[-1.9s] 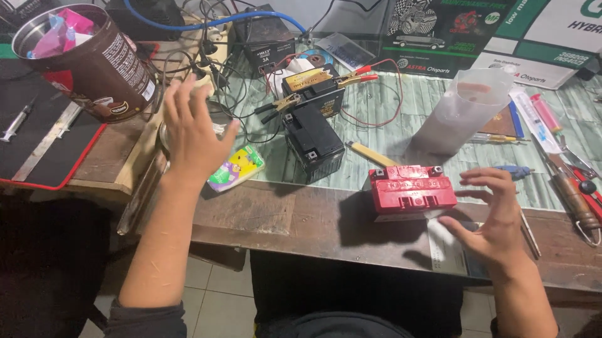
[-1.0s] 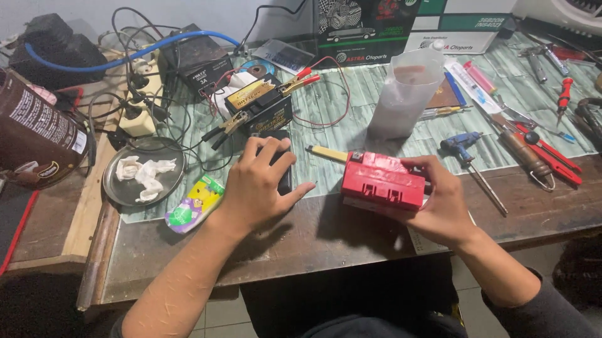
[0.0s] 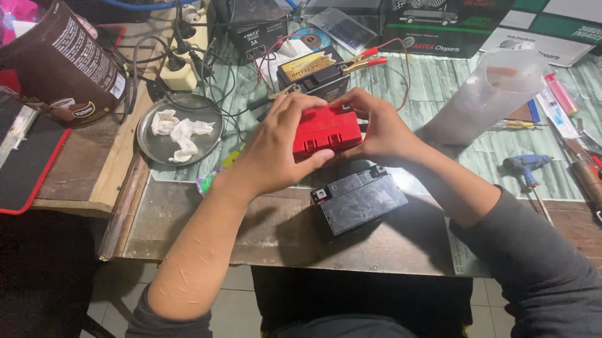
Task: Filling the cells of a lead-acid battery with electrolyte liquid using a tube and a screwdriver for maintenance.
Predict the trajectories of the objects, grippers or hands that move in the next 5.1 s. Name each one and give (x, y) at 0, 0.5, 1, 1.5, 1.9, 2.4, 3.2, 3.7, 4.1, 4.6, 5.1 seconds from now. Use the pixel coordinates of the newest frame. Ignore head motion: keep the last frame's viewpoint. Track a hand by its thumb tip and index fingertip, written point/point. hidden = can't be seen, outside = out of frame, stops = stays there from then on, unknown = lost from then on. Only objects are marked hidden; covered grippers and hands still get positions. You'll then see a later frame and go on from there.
red-topped battery: (325, 133) (333, 138) (318, 141) (312, 136) stops
black battery: (359, 202) (359, 202) (429, 214) (442, 197) (447, 193) (441, 212) (443, 206) (449, 210) (454, 211) (449, 214) (450, 210)
flat black battery cover: (363, 204) (363, 204) (431, 213) (443, 196) (450, 195) (443, 213) (446, 208) (451, 211) (457, 210) stops
left hand: (323, 151)/(320, 107) (328, 155)/(335, 113) (314, 160)/(320, 114) (409, 232)/(425, 167) (438, 223)/(447, 180) (426, 239)/(433, 198) (427, 231)/(439, 198) (443, 230)/(459, 194) (465, 230)/(477, 205) (473, 230)/(480, 203) (468, 228)/(481, 205)
right hand: (330, 159)/(333, 103) (388, 237)/(377, 146) (431, 242)/(439, 187) (465, 217)/(449, 151) (513, 106)/(522, 122) (515, 108)/(518, 124) (576, 86)/(554, 109) (576, 81)/(563, 108) (561, 80)/(545, 107) (538, 82)/(529, 109) (533, 84)/(522, 109)

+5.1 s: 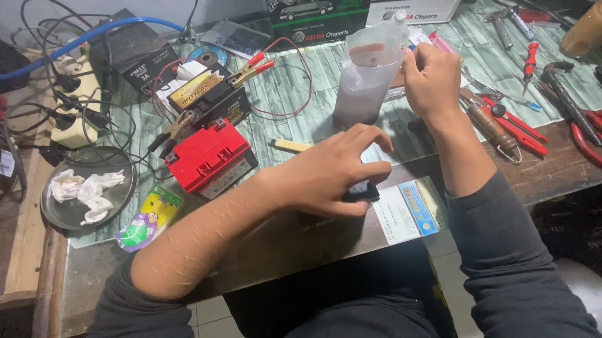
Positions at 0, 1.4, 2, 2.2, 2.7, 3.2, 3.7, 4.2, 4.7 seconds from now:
black battery: (350, 192) (341, 200) (339, 201) (340, 201) (340, 201) (343, 204) (334, 194) stops
flat black battery cover: (357, 187) (355, 189) (355, 188) (357, 186) (355, 181) (360, 192) (345, 174) (250, 109) (250, 106)
left hand: (370, 203)/(373, 179) (378, 202)/(367, 186) (379, 204)/(365, 180) (379, 198)/(374, 176) (371, 193)/(373, 167) (369, 191)/(372, 179) (378, 186)/(394, 156) (274, 68)/(284, 57) (242, 63)/(289, 47)

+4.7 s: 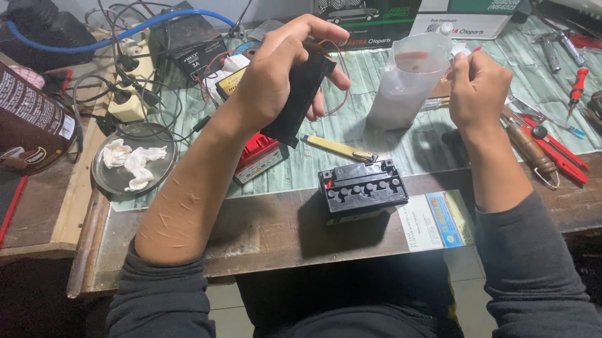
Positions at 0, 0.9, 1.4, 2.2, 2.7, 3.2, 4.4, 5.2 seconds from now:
flat black battery cover: (299, 96) (354, 82) (358, 118) stops
small rubber cell cap: (331, 194) (331, 194) (331, 194) (331, 194) (331, 194) hidden hidden (323, 130)
small rubber cell cap: (370, 187) (370, 187) (370, 187) (370, 187) (370, 187) (370, 187) hidden (376, 115)
left hand: (303, 53)/(346, 43) (343, 82)/(363, 28) (334, 109)/(332, 74) (268, 123)/(272, 98) (320, 177)/(317, 125) (340, 212)/(345, 185) (307, 208)/(337, 183) (324, 139)/(315, 140)
right hand: (462, 56)/(449, 78) (375, 119)/(384, 137) (383, 131)/(397, 134) (515, 144)/(529, 168) (484, 189)/(509, 176) (455, 172)/(458, 171) (374, 181)/(384, 181) (382, 125)/(380, 114)

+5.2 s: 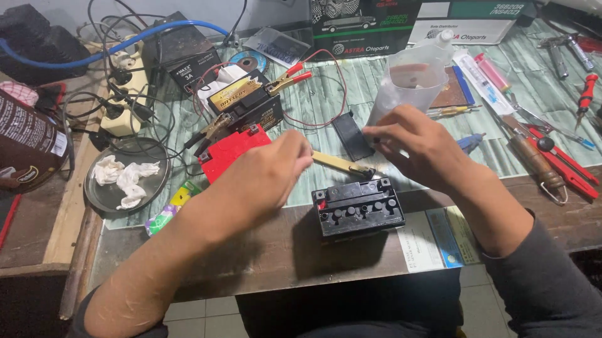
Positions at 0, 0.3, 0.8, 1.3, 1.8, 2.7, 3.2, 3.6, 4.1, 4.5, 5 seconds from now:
flat black battery cover: (352, 136) (352, 136) (352, 136) (355, 144) (344, 142) (334, 147) stops
yellow utility knife: (342, 164) (334, 161) (381, 167) (482, 128) (492, 141) stops
small rubber cell cap: (339, 213) (339, 213) (339, 213) (339, 213) (339, 213) (339, 213) hidden hidden hidden hidden (323, 140)
left hand: (311, 164)/(302, 164) (306, 135)/(303, 142) (317, 151)/(312, 157) (348, 142)/(348, 134) (320, 145)/(327, 144) (326, 145)/(331, 132) (329, 216)/(331, 209) (339, 208)/(331, 208) (340, 207)/(331, 206) (346, 211)/(334, 205) (323, 144)/(316, 146)
right hand: (374, 144)/(371, 134) (367, 165)/(375, 155) (412, 177)/(421, 165) (492, 133)/(513, 145) (361, 139)/(348, 137) (347, 146)/(343, 140) (353, 205)/(348, 208) (352, 211)/(347, 209) (349, 213)/(349, 213) (346, 207)/(349, 208) (348, 204)/(349, 200)

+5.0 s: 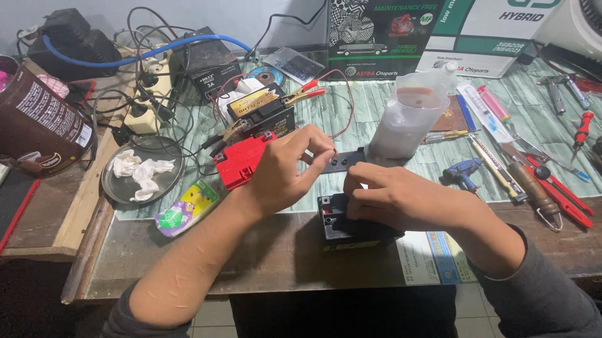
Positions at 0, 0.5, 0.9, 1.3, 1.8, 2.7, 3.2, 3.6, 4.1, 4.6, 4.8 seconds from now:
small rubber cell cap: (333, 153) (341, 164) hidden hidden hidden hidden hidden hidden hidden hidden hidden
small rubber cell cap: hidden (375, 158) (356, 163) hidden hidden hidden hidden hidden hidden hidden hidden
small rubber cell cap: (378, 215) (378, 215) (378, 215) (378, 215) (378, 215) (378, 215) hidden hidden hidden (348, 152) (334, 159)
left hand: (333, 155)/(326, 157) (344, 163)/(340, 160) (326, 166)/(330, 164) (322, 168)/(324, 164) (321, 168)/(319, 156) (338, 166)/(333, 157) (376, 216)/(376, 216) (378, 207)/(365, 210) (378, 199)/(370, 197) (347, 152)/(347, 151) (333, 155)/(329, 156)
right hand: (352, 214)/(353, 210) (374, 163)/(373, 155) (358, 163)/(359, 159) (354, 163)/(358, 161) (355, 167)/(359, 155) (384, 177)/(387, 176) (389, 215)/(384, 220) (387, 211)/(378, 213) (392, 215)/(386, 215) (388, 214)/(390, 212) (389, 214)/(393, 212)

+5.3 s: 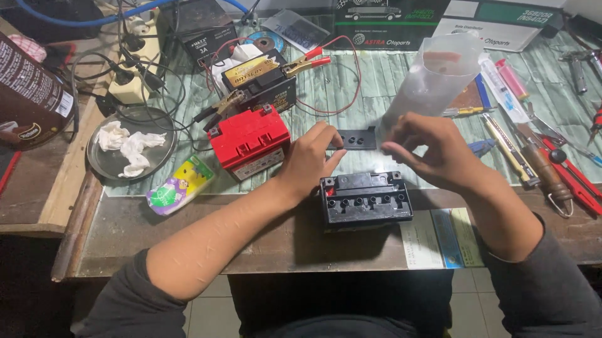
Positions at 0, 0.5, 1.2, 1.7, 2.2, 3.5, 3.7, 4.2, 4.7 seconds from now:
small rubber cell cap: (384, 146) (370, 139) hidden hidden hidden hidden hidden hidden hidden
left hand: (344, 152)/(338, 145) (315, 151)/(321, 138) (318, 149)/(324, 142) (319, 149)/(323, 140) (325, 144)/(330, 135) (328, 140)/(337, 135) (328, 139)/(338, 133) (342, 145)/(337, 132) (343, 142)/(339, 130)
right hand: (383, 152)/(392, 146) (372, 141)/(373, 134) (372, 142)/(370, 136) (370, 142)/(367, 137) (362, 140)/(363, 137) (362, 144)/(362, 139) (365, 143)/(363, 139) (365, 138)/(363, 135) (363, 140)/(363, 133)

